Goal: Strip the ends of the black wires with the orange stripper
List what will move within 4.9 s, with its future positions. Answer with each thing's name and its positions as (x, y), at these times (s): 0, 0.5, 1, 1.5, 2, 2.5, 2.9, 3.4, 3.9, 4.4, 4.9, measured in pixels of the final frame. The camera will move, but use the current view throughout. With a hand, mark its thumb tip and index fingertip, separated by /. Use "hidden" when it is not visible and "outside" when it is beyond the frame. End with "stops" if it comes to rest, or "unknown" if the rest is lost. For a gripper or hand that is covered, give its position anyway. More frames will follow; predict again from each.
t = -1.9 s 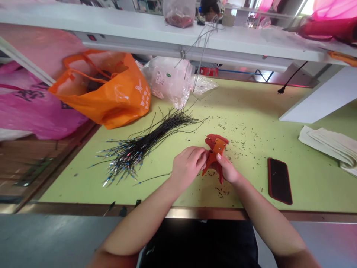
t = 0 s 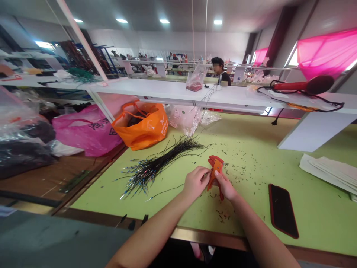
right hand: (215, 171)/(208, 177) (216, 169)/(207, 178) (217, 170)/(207, 177) (216, 169)/(207, 178) (216, 170)/(206, 177) (215, 170)/(206, 179) (218, 168)/(207, 182) (220, 170)/(206, 181) (222, 169)/(208, 184) (220, 171)/(208, 186) (219, 171)/(208, 181)

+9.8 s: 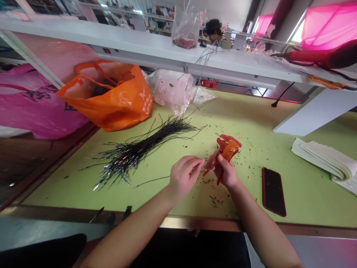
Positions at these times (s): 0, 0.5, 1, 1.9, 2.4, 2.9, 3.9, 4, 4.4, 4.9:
orange wire stripper: (224, 154) (222, 156) (232, 152) (249, 147) (260, 147) (259, 146) (237, 147) (235, 147) (231, 148) (235, 152)
thin black wire: (170, 176) (173, 177) (179, 173) (191, 162) (200, 153) (199, 157) (158, 142) hidden hidden hidden
left hand: (200, 162)/(204, 162) (202, 161)/(205, 163) (204, 160)/(206, 161) (202, 158)/(205, 159) (196, 154)/(197, 155) (178, 164)/(180, 166) (126, 162)/(126, 159) (130, 162)/(130, 160) (161, 164)/(162, 164) (189, 159)/(190, 159)
right hand: (219, 156)/(214, 164) (208, 160)/(206, 162) unknown

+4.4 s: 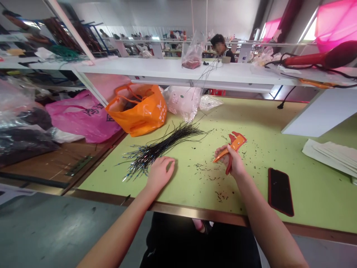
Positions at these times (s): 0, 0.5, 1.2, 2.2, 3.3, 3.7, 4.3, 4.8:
orange wire stripper: (233, 147) (234, 149) (231, 151) (213, 154) (224, 146) (212, 150) (210, 152) (210, 148)
left hand: (173, 163)/(174, 163) (196, 158)/(197, 158) (204, 161)/(204, 163) (205, 163)/(208, 163) (204, 161)/(205, 163) (205, 162)/(205, 164) (204, 162)/(202, 165) (203, 163)/(203, 156)
right hand: (227, 144)/(222, 150) (238, 148)/(229, 161) (240, 148)/(219, 158) (202, 164)/(198, 158) (217, 151)/(214, 152) (206, 158)/(205, 159) (205, 160)/(211, 167) (205, 157)/(206, 161)

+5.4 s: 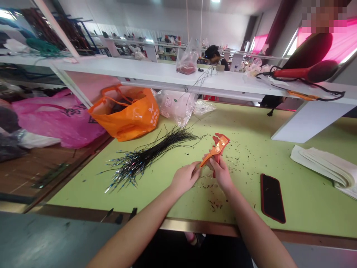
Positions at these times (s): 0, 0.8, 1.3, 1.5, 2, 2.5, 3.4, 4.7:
left hand: (199, 169)/(200, 163) (181, 156)/(182, 152) (184, 160)/(185, 158) (187, 163)/(189, 162) (180, 155)/(181, 154) (173, 145)/(175, 145) (161, 141)/(160, 142) (161, 145)/(161, 145)
right hand: (209, 157)/(207, 155) (215, 156)/(215, 150) (217, 155)/(214, 151) (218, 154)/(213, 152) (216, 154)/(215, 160) (219, 152)/(215, 153) (218, 152)/(213, 152) (216, 154)/(212, 152)

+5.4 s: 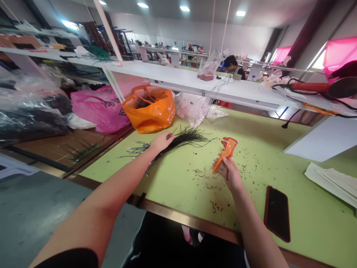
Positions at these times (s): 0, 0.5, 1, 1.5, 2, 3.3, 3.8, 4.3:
left hand: (173, 137)/(172, 135) (171, 136)/(172, 136) (177, 138)/(178, 135) (188, 134)/(189, 135) unknown
right hand: (223, 157)/(219, 155) (222, 157)/(218, 156) (222, 158)/(219, 156) (222, 158)/(218, 156) (222, 157)/(218, 156) (217, 159)/(215, 157) stops

